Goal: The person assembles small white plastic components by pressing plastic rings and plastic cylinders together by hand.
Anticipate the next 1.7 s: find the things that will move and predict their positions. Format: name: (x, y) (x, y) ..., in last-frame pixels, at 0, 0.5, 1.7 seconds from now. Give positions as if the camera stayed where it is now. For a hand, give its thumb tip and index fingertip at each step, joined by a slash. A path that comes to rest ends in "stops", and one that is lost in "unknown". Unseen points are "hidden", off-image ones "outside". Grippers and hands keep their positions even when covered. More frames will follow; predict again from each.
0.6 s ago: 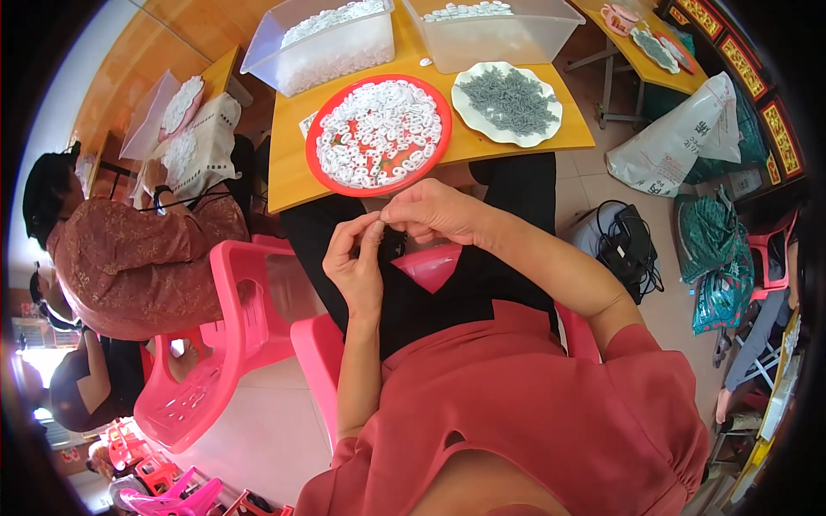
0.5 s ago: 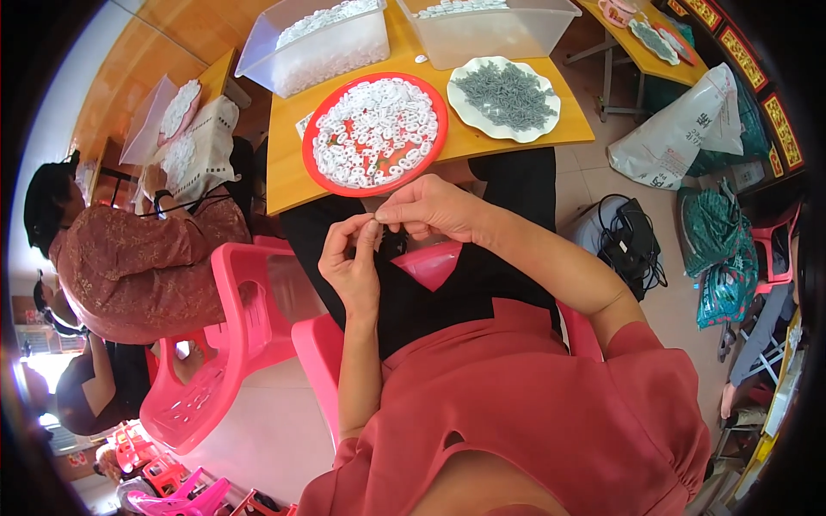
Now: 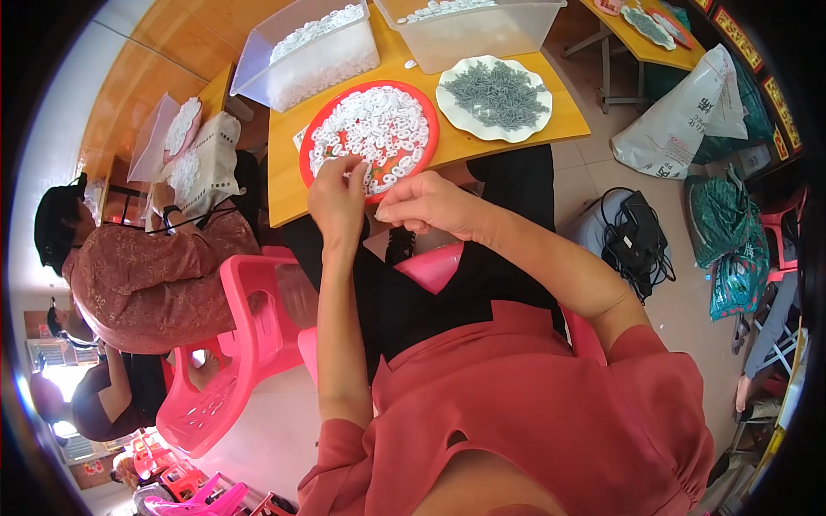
left hand: (363, 175)/(357, 170) (362, 165)/(358, 154) (362, 216)/(366, 205)
right hand: (386, 225)/(384, 231) (385, 232)/(384, 237) (382, 215)/(379, 211)

